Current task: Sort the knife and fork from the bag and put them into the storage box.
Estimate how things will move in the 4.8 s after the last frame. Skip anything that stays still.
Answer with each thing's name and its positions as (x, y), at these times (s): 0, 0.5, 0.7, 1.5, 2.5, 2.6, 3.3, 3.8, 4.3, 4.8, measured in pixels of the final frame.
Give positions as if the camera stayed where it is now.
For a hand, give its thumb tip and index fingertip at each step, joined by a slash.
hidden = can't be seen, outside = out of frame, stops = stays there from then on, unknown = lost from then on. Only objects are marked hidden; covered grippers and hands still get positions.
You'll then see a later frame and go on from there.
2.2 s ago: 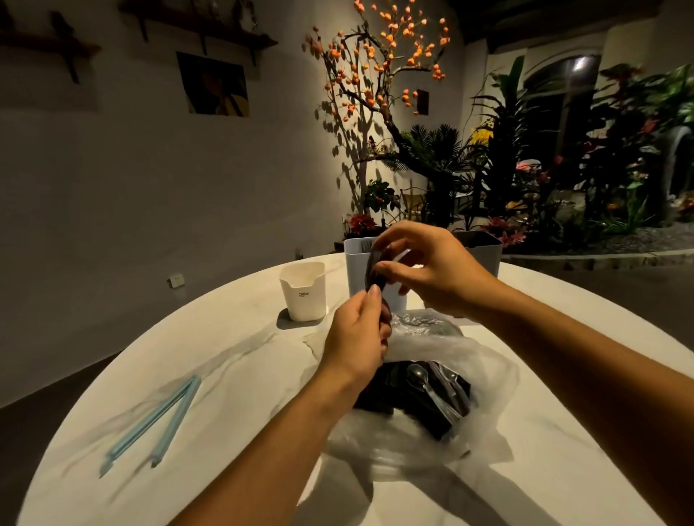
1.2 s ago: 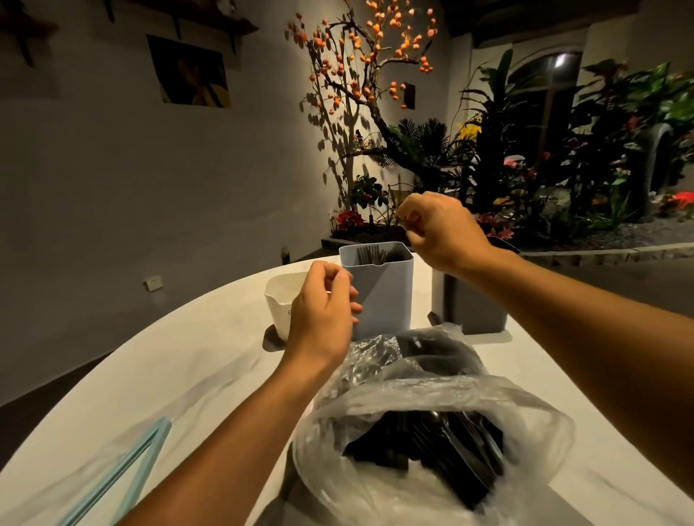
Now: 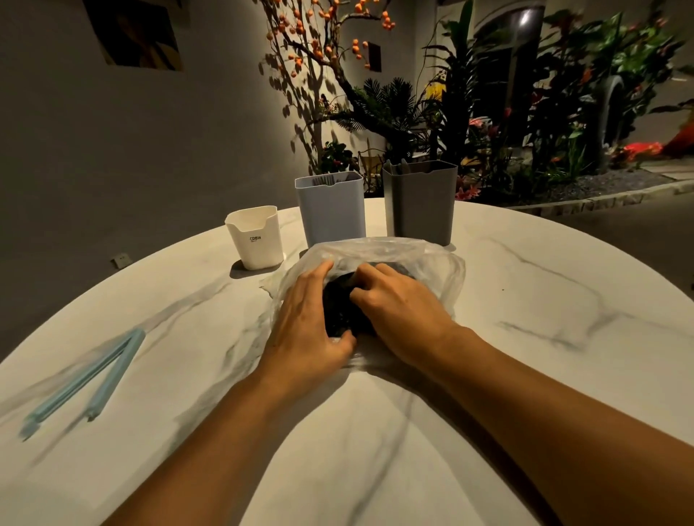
translucent plastic bag of cutlery: (363, 304) (367, 304) (377, 303) (380, 316) (380, 316) (380, 316) (380, 316) (380, 316) (380, 316) (368, 307)
bunch of black plastic forks: hidden hidden (330, 322) (318, 342) (341, 323) (338, 305) (355, 120) (335, 172) hidden hidden
left hand: (356, 329)/(331, 258) (344, 315)/(335, 279) (303, 272)/(324, 293) (345, 311)/(362, 328) (351, 254)/(357, 258) (350, 233)/(352, 239) (278, 163)/(299, 161) (292, 187)/(310, 175) (300, 181)/(306, 183) (332, 299)/(326, 255)
right hand: (355, 326)/(348, 297) (357, 327)/(352, 286) (336, 327)/(326, 289) (366, 274)/(357, 258) (354, 241)/(346, 219) (350, 220)/(341, 201) (392, 71)/(390, 50) (341, 151)/(334, 136) (337, 164)/(343, 169) (407, 300)/(410, 304)

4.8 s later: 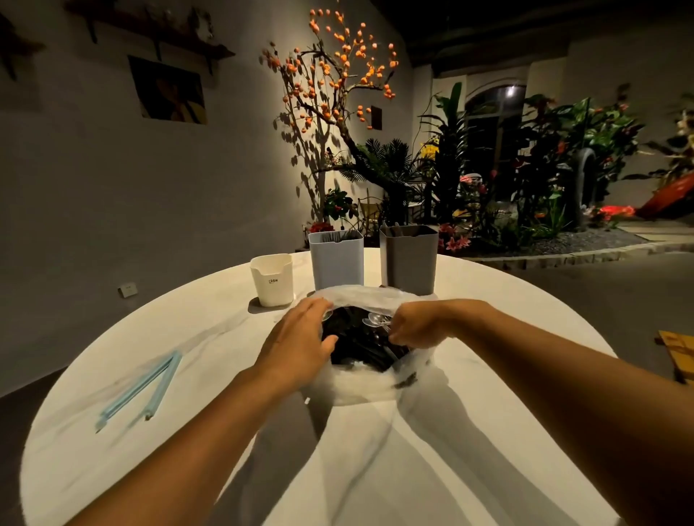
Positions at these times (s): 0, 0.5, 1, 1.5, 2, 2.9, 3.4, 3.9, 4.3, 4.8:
black plastic fork: hidden hidden hidden hidden hidden hidden (349, 325) (325, 306) (329, 313) (308, 324)
clear plastic spoons: hidden hidden hidden hidden hidden hidden hidden (331, 319) (316, 296) (345, 324)
left hand: (338, 333)/(335, 300) (361, 335)/(358, 310) (348, 342)/(345, 322) (350, 343)/(338, 316) (354, 340)/(341, 307) (351, 348)/(344, 324) (346, 331)/(345, 323) (309, 297)/(309, 297) (285, 297)/(297, 303) (325, 313)/(332, 320)
right hand: (393, 336)/(396, 340) (359, 342)/(373, 316) (355, 340)/(358, 316) (363, 351)/(367, 325) (353, 345)/(356, 315) (340, 357)/(332, 334) (364, 336)/(365, 323) (370, 326)/(369, 301) (369, 313)/(357, 313) (357, 318)/(350, 303)

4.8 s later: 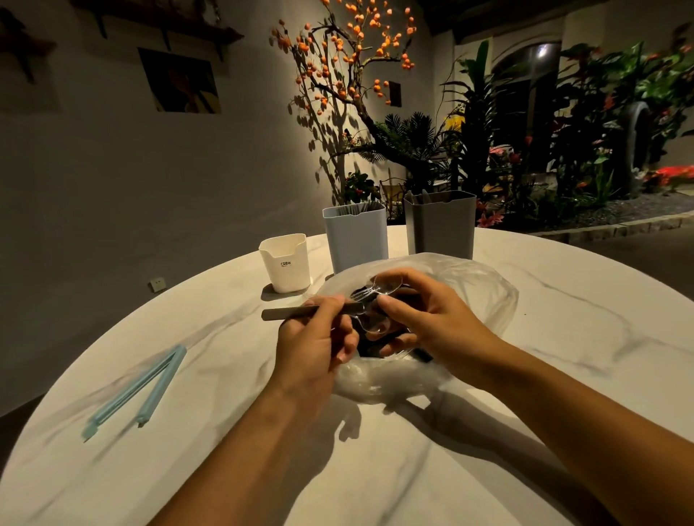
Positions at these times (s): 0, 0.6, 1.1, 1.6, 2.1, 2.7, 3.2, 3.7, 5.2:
black plastic fork: (320, 310) (325, 312) (337, 312) (338, 320) (381, 337) (375, 338) (368, 271) (372, 145) hidden
clear plastic spoons: (367, 309) (369, 319) (369, 334) (371, 331) (395, 350) (373, 294) (337, 209) (296, 207) (271, 241)
left hand: (342, 296)/(350, 303) (351, 299)/(364, 304) (356, 302)/(366, 316) (361, 310)/(372, 316) (382, 310)/(382, 321) (377, 303)/(396, 319) (339, 217)/(353, 228) (293, 212)/(313, 221) (277, 238)/(287, 242)
right hand: (382, 300)/(372, 281) (396, 272)/(379, 293) (381, 296)/(363, 331) (383, 314)/(373, 331) (392, 340)/(388, 355) (389, 286)/(388, 248) (378, 194)/(369, 170) (389, 105)/(390, 75) (271, 230)/(270, 229)

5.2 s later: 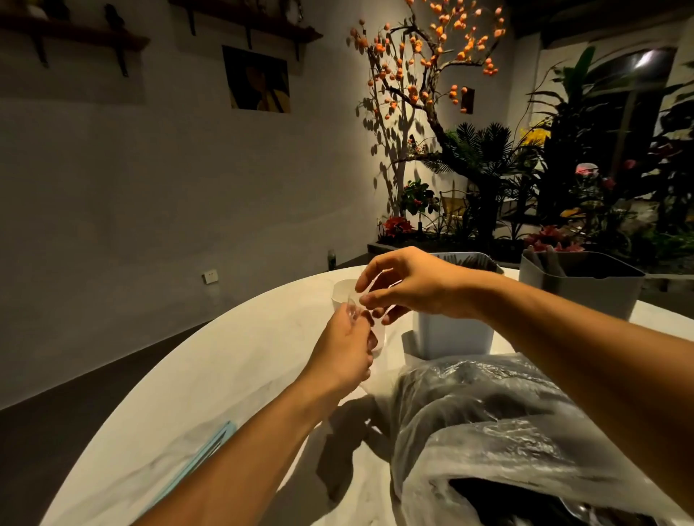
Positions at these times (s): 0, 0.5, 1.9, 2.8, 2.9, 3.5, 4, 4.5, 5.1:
translucent plastic bag of cutlery: (515, 461) (515, 461) (515, 461) (515, 461) (515, 461) (514, 461) (507, 440) stops
clear plastic spoons: (357, 309) (359, 319) (353, 276) hidden hidden hidden hidden hidden hidden
left hand: (365, 306)/(375, 308) (370, 326)/(381, 331) (328, 271)/(340, 283) (356, 305)/(360, 304) (374, 312)/(382, 312) (535, 518)/(526, 424) (535, 505)/(524, 423) (489, 489)/(496, 439) (496, 501)/(488, 473)
right hand: (360, 299)/(357, 293) (368, 323)/(351, 303) (361, 251)/(356, 244) (403, 285)/(396, 292) (424, 299)/(415, 306) outside (525, 492)/(553, 444) (551, 484)/(537, 462) (495, 508)/(519, 461)

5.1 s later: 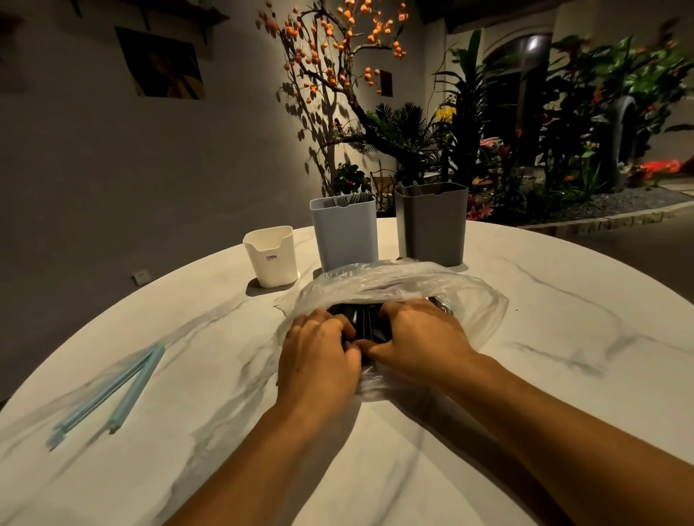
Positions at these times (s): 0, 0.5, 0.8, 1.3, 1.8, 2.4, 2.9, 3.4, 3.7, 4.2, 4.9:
bunch of black plastic forks: hidden hidden hidden hidden hidden hidden hidden (316, 381) (323, 384) (352, 362) (348, 327)
left hand: (354, 333)/(352, 320) (351, 332)/(343, 313) (346, 329)/(332, 302) (343, 317)/(319, 285) (381, 334)/(370, 320) (387, 352)/(376, 323) (353, 287)/(358, 306) (318, 317)/(332, 322) (348, 329)/(362, 349) (382, 329)/(389, 358) (359, 293)/(377, 313)
right hand: (352, 335)/(375, 312) (384, 323)/(380, 308) (374, 330)/(380, 318) (379, 330)/(378, 298) (374, 339)/(375, 303) (376, 328)/(373, 318) (351, 335)/(344, 342) (313, 374)/(323, 364) (369, 270)/(355, 289) (396, 262)/(368, 277) (380, 282)/(380, 263)

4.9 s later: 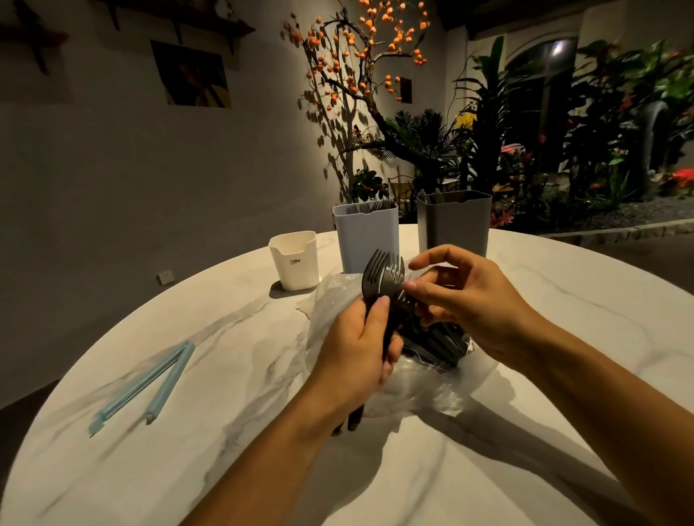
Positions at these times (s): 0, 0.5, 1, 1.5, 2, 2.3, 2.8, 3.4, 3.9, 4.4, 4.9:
translucent plastic bag of cutlery: (403, 347) (403, 347) (403, 347) (403, 347) (403, 347) (403, 347) (403, 347) (403, 347) (403, 347) (398, 334) (402, 324)
bunch of black plastic forks: (375, 331) (375, 344) (390, 320) (379, 350) (363, 260) (359, 215) (386, 138) (372, 204) hidden hidden hidden
left hand: (386, 298)/(404, 319) (385, 299)/(417, 335) (396, 308)/(412, 287) (394, 296)/(407, 331) (372, 209)/(388, 244) (373, 182)/(371, 203) (343, 183)/(351, 178) (337, 222)/(348, 209) (361, 204)/(373, 195) (370, 324)/(374, 301) (429, 378)/(374, 267)
right hand: (408, 288)/(407, 270) (416, 280)/(408, 241) (402, 288)/(412, 274) (383, 272)/(378, 243) (374, 204)/(359, 178) (374, 160)/(363, 131) (404, 108)/(406, 69) (380, 206)/(366, 182) (381, 195)/(383, 199) (441, 322)/(437, 319) (390, 353)/(400, 317)

